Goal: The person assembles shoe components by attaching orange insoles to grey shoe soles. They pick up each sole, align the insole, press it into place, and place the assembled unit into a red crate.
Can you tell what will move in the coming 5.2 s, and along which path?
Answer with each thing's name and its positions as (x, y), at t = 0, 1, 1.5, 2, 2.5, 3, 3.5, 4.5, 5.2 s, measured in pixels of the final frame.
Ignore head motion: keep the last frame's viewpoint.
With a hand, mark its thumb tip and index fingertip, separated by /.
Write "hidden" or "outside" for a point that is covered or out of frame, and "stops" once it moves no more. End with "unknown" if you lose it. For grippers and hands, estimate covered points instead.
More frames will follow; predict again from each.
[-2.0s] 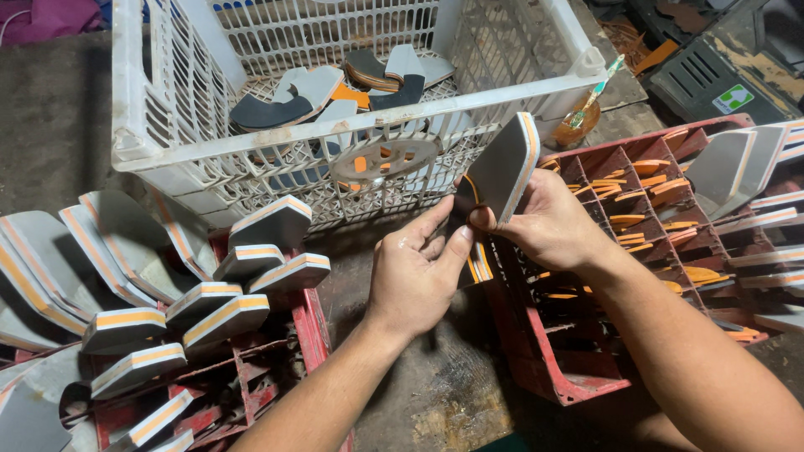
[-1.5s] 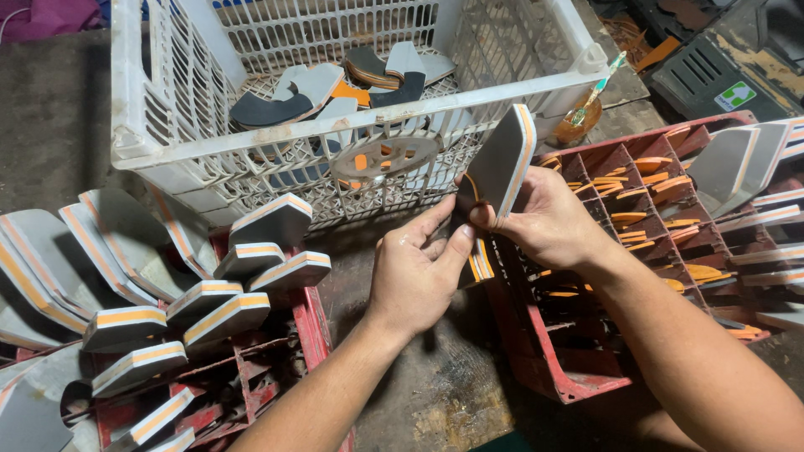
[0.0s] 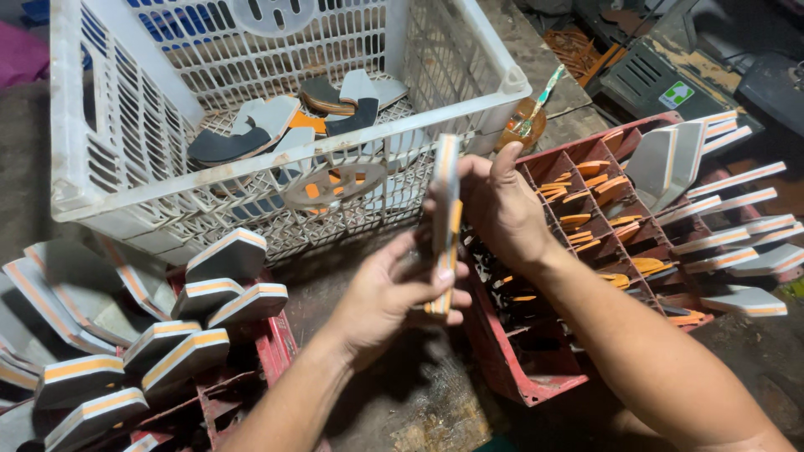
grey foam sole with black insole: (446, 226) (517, 254) (475, 285) (482, 261) (520, 240) (461, 233) (453, 247) (443, 212) (441, 227)
left hand: (448, 277)/(444, 234) (484, 322)/(490, 291) (481, 331)/(488, 313) (465, 313)/(476, 300) (478, 303)/(493, 299) (460, 271)/(482, 268) (477, 305)/(487, 294) (462, 290)/(469, 270) (457, 321)/(442, 286)
right hand: (522, 143)/(447, 181) (582, 142)/(515, 236) (521, 191)/(484, 262) (537, 156)/(483, 240) (582, 134)/(516, 218) (501, 156)/(443, 224) (481, 192)/(448, 244) (445, 191)/(466, 209) (476, 178)/(441, 208)

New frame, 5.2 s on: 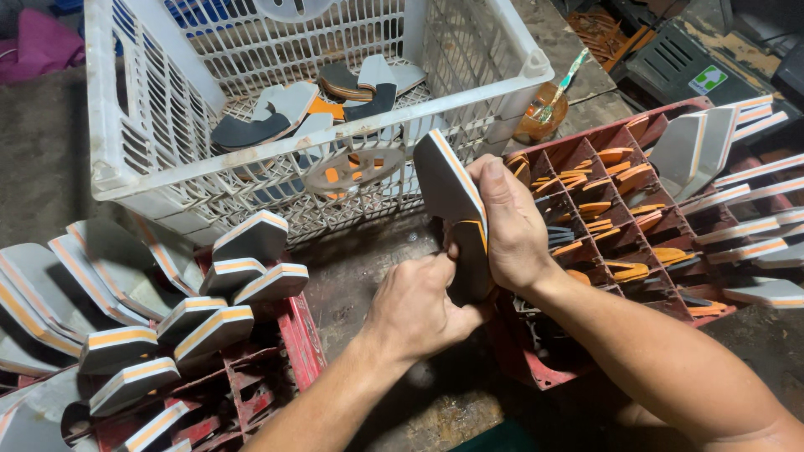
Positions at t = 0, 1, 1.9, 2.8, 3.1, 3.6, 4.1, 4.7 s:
grey foam sole with black insole: (457, 213) (555, 78) (341, 99) stops
grey foam sole with striped edge: (273, 284) (273, 284) (276, 284) (305, 263) (288, 276) (543, 196) (477, 219) (485, 231)
left hand: (472, 307)/(457, 272) (493, 271)/(464, 196) (474, 304)/(470, 282) (451, 310)/(440, 298) (458, 318)/(448, 295) (435, 224)/(439, 223) (464, 253)/(458, 222) (464, 265)/(458, 234)
right hand: (496, 164)/(459, 194) (544, 106)/(542, 92) (300, 297)/(319, 273) (346, 267)/(362, 241) (380, 266)/(360, 251) (627, 220)/(592, 183) (571, 258)/(558, 224) (601, 278)/(576, 257)

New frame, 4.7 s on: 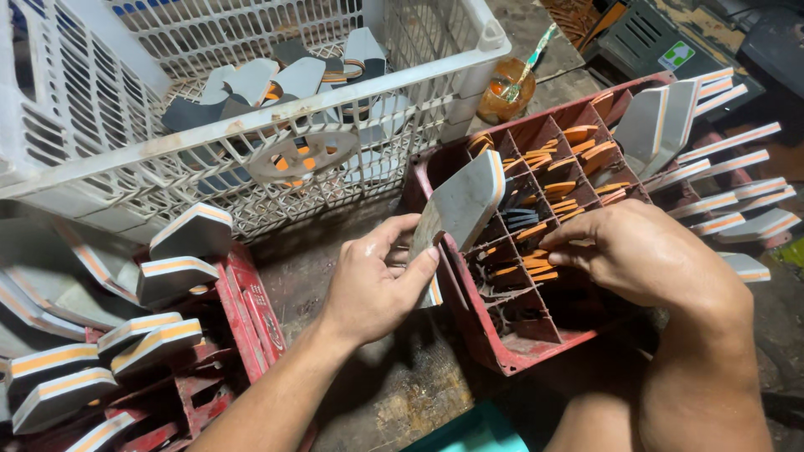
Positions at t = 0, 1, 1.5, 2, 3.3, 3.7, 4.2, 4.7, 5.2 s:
grey foam sole with striped edge: (452, 216) (451, 216) (444, 210) (419, 202) (433, 217) (431, 214) (409, 197) (438, 233) (485, 179)
curved orange insole: hidden hidden (545, 263) (556, 197) (456, 256) (454, 258) (442, 254) (459, 300) (479, 253)
left hand: (433, 252)/(427, 220) (432, 255)/(428, 225) (428, 253)/(428, 228) (432, 246)/(445, 230) (447, 261)/(456, 236) (449, 264)/(454, 241) (436, 251)/(444, 231) (449, 292)/(459, 253) (451, 291)/(469, 286)
right hand: (571, 259)/(547, 239) (575, 253)/(556, 230) (579, 271)/(554, 247) (569, 178)/(573, 157) (456, 241)/(453, 201) (452, 242)/(449, 201) (445, 336)/(441, 187) (476, 264)/(461, 219) (515, 227)/(505, 191)

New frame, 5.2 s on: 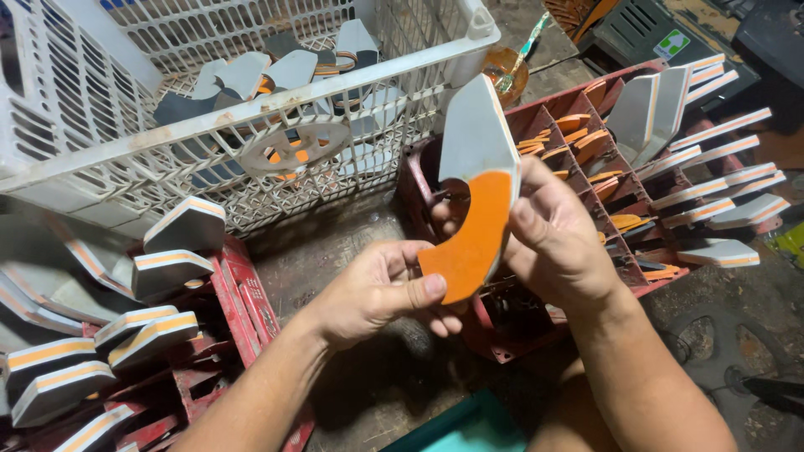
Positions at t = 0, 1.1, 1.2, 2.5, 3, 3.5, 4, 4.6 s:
curved orange insole: (472, 244) (463, 245) (465, 245) (469, 231) (470, 232) (457, 239) (462, 234) (468, 240)
left hand: (445, 282)/(464, 277) (466, 315)/(447, 275) (469, 315)/(453, 267) (454, 269)/(436, 257) (443, 263)/(435, 242) (450, 291)/(432, 232) (448, 268)/(443, 227) (443, 270)/(446, 252)
right hand: (507, 217)/(498, 181) (492, 210)/(502, 215) (494, 213)/(503, 214) (474, 211)/(476, 175) (493, 207)/(493, 190) (480, 195)/(488, 199) (491, 196)/(491, 189) (488, 198)/(490, 189)

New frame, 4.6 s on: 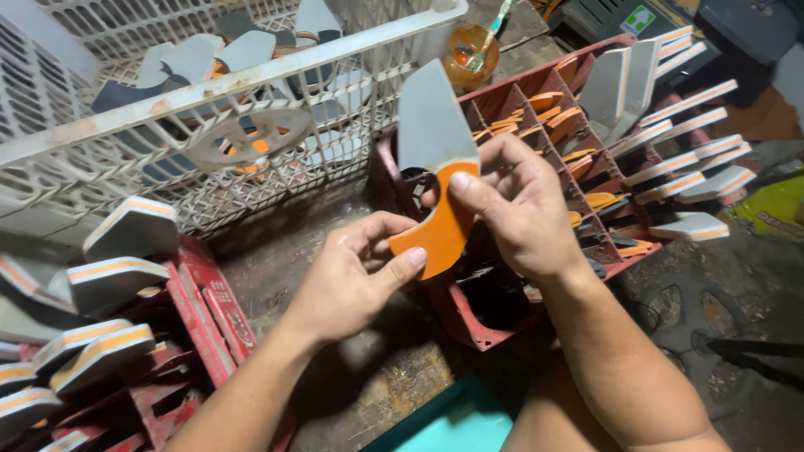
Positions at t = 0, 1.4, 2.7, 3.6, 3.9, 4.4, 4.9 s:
grey foam sole with striped edge: (437, 148) (422, 171) (410, 192) (501, 187) (495, 201) (490, 205) (487, 201)
curved orange insole: (442, 226) (427, 239) (422, 231) (457, 262) (445, 277) stops
curved orange insole: hidden hidden (390, 287) (427, 220) stops
left hand: (419, 258)/(421, 239) (415, 251)/(415, 245) (422, 285)/(402, 213) (423, 246)/(419, 226) (426, 251)/(415, 230) (429, 249)/(420, 229) (430, 250)/(422, 230)
right hand: (460, 181)/(462, 171) (551, 256)/(528, 238) (413, 240)/(407, 214) (451, 215)/(453, 167) (446, 232)/(446, 190) (446, 237)/(446, 199) (443, 235)/(446, 202)

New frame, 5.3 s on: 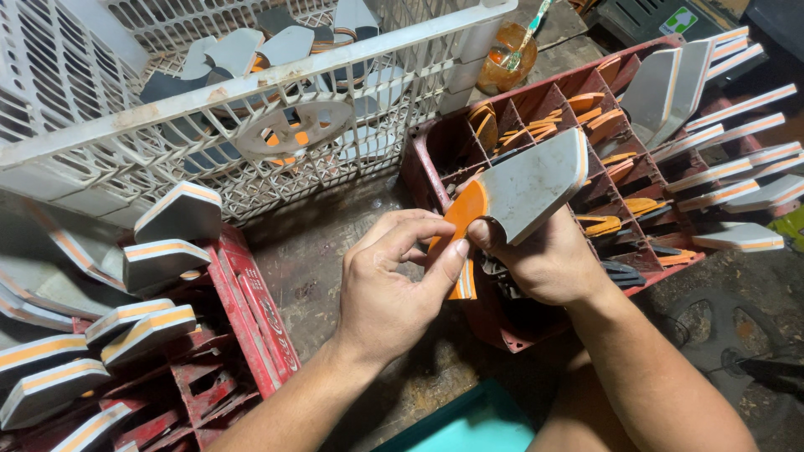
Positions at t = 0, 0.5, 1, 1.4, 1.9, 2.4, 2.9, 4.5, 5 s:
grey foam sole with striped edge: (519, 198) (506, 175) (480, 166) (536, 179) (541, 234) (521, 219) (585, 262) (556, 8) hidden
curved orange insole: (472, 281) (472, 255) (470, 230) (491, 248) (506, 277) (522, 307) (539, 339) hidden hidden
curved orange insole: (457, 223) (464, 230) (437, 231) (479, 214) (471, 246) (467, 240) (516, 306) (505, 57) hidden
left hand: (460, 248)/(455, 227) (477, 275)/(461, 217) (442, 257)/(428, 174) (483, 273)/(443, 211) (485, 282)/(484, 251) (476, 281)/(487, 261) (512, 326)/(516, 294) (491, 273)/(502, 290) (497, 293)/(497, 287)
right hand: (474, 230)/(482, 193) (478, 206)/(488, 182) (493, 208)/(490, 186) (491, 202)/(487, 161) (488, 254)/(474, 199) (468, 240)/(463, 201) (637, 163)/(547, 264) outside (310, 159)/(291, 108)

